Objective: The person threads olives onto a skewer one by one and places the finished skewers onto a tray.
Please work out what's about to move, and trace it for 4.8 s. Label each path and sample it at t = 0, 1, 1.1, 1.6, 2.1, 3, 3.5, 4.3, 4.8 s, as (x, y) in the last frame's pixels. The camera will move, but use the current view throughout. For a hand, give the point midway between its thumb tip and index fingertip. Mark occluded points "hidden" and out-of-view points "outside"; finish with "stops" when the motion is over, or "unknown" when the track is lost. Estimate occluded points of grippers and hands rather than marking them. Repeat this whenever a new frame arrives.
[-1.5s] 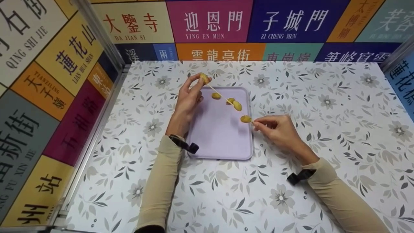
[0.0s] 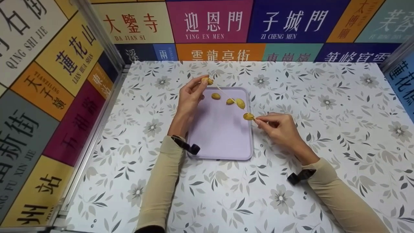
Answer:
wooden skewer with olives: (235, 102) (238, 102) (238, 102) (238, 103) (239, 103) (240, 103) (240, 104) (245, 103) (249, 100)
yellow-green olive: (208, 81) (217, 86) (217, 87) (222, 90) (225, 93) (230, 98) (231, 98) (232, 93) (238, 87)
left hand: (211, 76) (221, 82) (222, 83) (227, 87) (230, 90) (235, 95) (235, 95) (235, 88) (237, 95)

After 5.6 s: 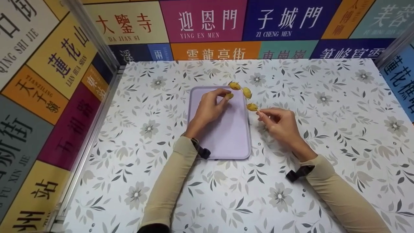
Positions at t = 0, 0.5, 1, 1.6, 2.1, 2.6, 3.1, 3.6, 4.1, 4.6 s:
wooden skewer with olives: (246, 99) (242, 99) (236, 101) stops
yellow-green olive: (235, 86) (231, 89) (227, 94) stops
yellow-green olive: (229, 96) (217, 81) (203, 75) (201, 77) (200, 77) (203, 78) (205, 77) (210, 77) (213, 79) (217, 80)
left hand: (234, 92) (220, 78) (206, 72) (203, 71) (202, 72) (205, 71) (208, 72) (212, 72) (216, 74) (220, 76)
right hand: (262, 111) (260, 113) (258, 115) (257, 118) stops

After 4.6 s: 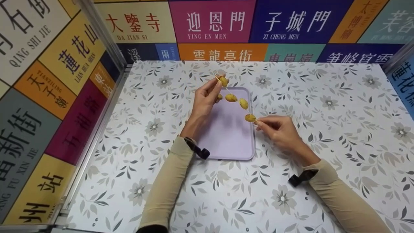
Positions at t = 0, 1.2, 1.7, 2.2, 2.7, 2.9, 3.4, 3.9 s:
left hand: (227, 77) (231, 80) (231, 81) (227, 80) (225, 90) (226, 94) (223, 100) (222, 87)

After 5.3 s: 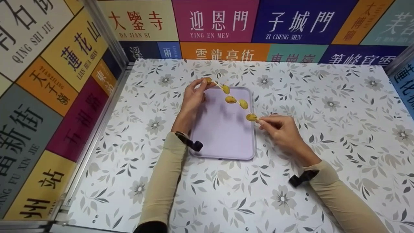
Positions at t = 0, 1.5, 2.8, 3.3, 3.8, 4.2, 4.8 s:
yellow-green olive: (226, 89) (228, 87) (230, 88) (230, 87) (231, 86) (231, 87) (235, 91)
yellow-green olive: (207, 80) (212, 77) (216, 78) (219, 80) (220, 81) (221, 82) (227, 83)
left hand: (212, 77) (215, 74) (217, 77) (221, 80) (221, 80) (223, 80) (228, 80)
right hand: (262, 120) (262, 120) (262, 121) (262, 121) (261, 120) (260, 122) (253, 134)

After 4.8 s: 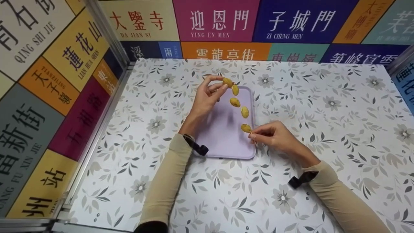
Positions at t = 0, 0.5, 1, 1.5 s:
wooden skewer with olives: (241, 109) (234, 110) (231, 110) (226, 110)
yellow-green olive: (235, 102) (228, 101) (225, 102) (222, 102)
yellow-green olive: (235, 90) (229, 89) (226, 93) (224, 95)
yellow-green olive: (228, 82) (220, 83) (220, 87) (220, 91)
left hand: (229, 79) (218, 77) (200, 92) (201, 93)
right hand: (254, 133) (248, 132) (242, 129) (234, 124)

